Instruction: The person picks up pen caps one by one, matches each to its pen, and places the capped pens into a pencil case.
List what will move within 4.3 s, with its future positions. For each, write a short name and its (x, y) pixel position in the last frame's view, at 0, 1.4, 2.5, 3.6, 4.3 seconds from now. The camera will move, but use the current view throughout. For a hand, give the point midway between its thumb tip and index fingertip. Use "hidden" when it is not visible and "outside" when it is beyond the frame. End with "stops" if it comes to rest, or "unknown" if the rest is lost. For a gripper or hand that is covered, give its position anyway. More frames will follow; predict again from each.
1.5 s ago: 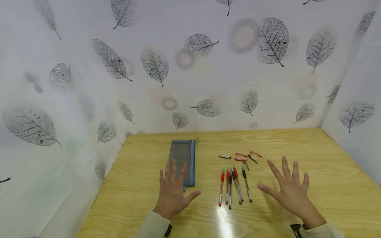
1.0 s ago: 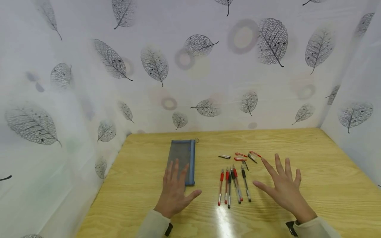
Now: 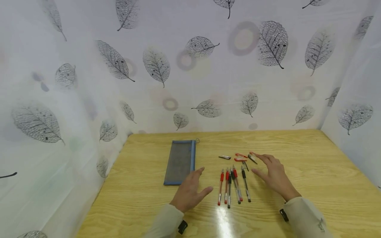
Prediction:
left hand: (208, 178) (218, 181) (220, 184) (218, 180) (217, 181)
right hand: (254, 162) (248, 154) (245, 149) (239, 153) (238, 156)

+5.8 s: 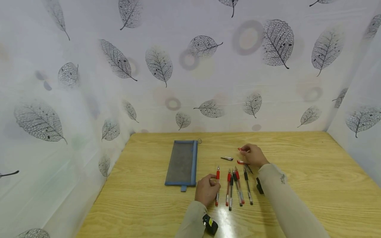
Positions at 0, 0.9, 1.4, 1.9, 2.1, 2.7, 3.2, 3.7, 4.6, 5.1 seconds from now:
red gel pen: (217, 186) (218, 186) (219, 187) (221, 189) (221, 192) (221, 193) (220, 197) (221, 198) (217, 189) (214, 188)
red pen cap: (242, 150) (241, 152) (236, 156) (228, 163) (227, 165) (225, 171) (225, 174) (225, 175) (218, 168) (215, 170)
left hand: (219, 182) (221, 181) (222, 183) (223, 186) (223, 187) (225, 189) (226, 192) (227, 193) (217, 185) (210, 180)
right hand: (240, 151) (239, 149) (233, 156) (228, 159) (226, 161) (223, 166) (225, 172) (224, 173) (216, 167) (214, 169)

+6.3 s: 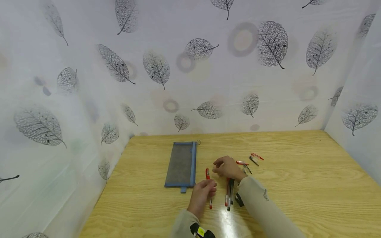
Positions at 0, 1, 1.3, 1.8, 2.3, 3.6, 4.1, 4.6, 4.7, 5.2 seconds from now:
red gel pen: (209, 189) (210, 180) stops
left hand: (214, 182) (227, 181) stops
right hand: (213, 168) (250, 150) (259, 149) (262, 152) (262, 153) (258, 157) (260, 155) (262, 154) (262, 153) (253, 153)

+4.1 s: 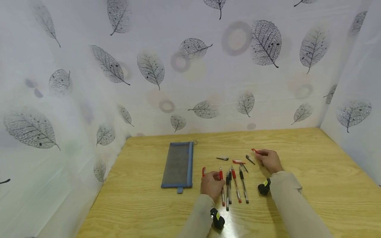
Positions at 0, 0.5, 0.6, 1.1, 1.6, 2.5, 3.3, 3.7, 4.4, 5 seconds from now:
red gel pen: (222, 186) (222, 187) (222, 187) (221, 188) (220, 189) (220, 190) (220, 194) (221, 196) (220, 195) (215, 190)
red pen cap: (255, 151) (256, 152) (255, 151) (248, 153) (235, 158) (222, 165) (223, 172) (222, 173) (220, 172) (217, 168)
left hand: (223, 179) (223, 179) (223, 179) (222, 180) (221, 180) (222, 180) (224, 185) (224, 186) (222, 185) (215, 181)
right hand: (256, 154) (258, 153) (258, 152) (249, 152) (234, 157) (221, 162) (221, 167) (219, 169) (218, 168) (215, 167)

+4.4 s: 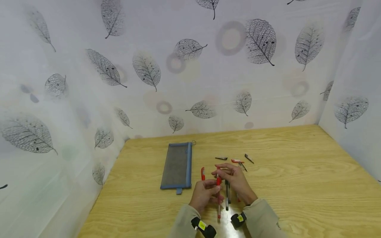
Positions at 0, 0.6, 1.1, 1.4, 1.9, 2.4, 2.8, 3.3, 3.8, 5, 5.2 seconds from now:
red gel pen: (204, 178) (204, 178) (204, 178) (204, 178) (198, 186) (198, 186) (200, 178) stops
red gel pen: (218, 195) (213, 189) (211, 187) (210, 187) (208, 187) (202, 186) (203, 175) stops
red pen cap: (218, 172) (215, 168) (212, 168) (211, 167) (209, 169) (203, 170) stops
black gel pen: (227, 192) (227, 192) (227, 192) (227, 192) (222, 190) (218, 190) stops
left hand: (220, 184) (214, 181) (205, 176) (202, 175) (201, 174) (205, 175) (216, 180) (221, 180) stops
right hand: (216, 168) (213, 166) (211, 165) (210, 165) (208, 168) (208, 166) (215, 158) (235, 150) (250, 146) (253, 151) (251, 153)

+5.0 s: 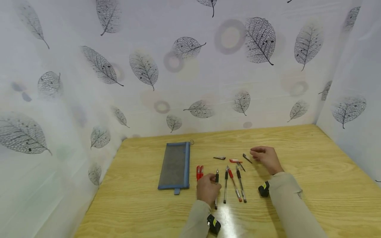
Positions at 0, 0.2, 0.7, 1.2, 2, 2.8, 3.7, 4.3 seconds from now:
black pen cap: (247, 158) (247, 158) (247, 158) (245, 158) (246, 158) (238, 158) (219, 163) (218, 166)
right hand: (251, 151) (249, 153) (246, 157) (245, 160) (246, 156) (239, 152) (221, 159) (217, 163)

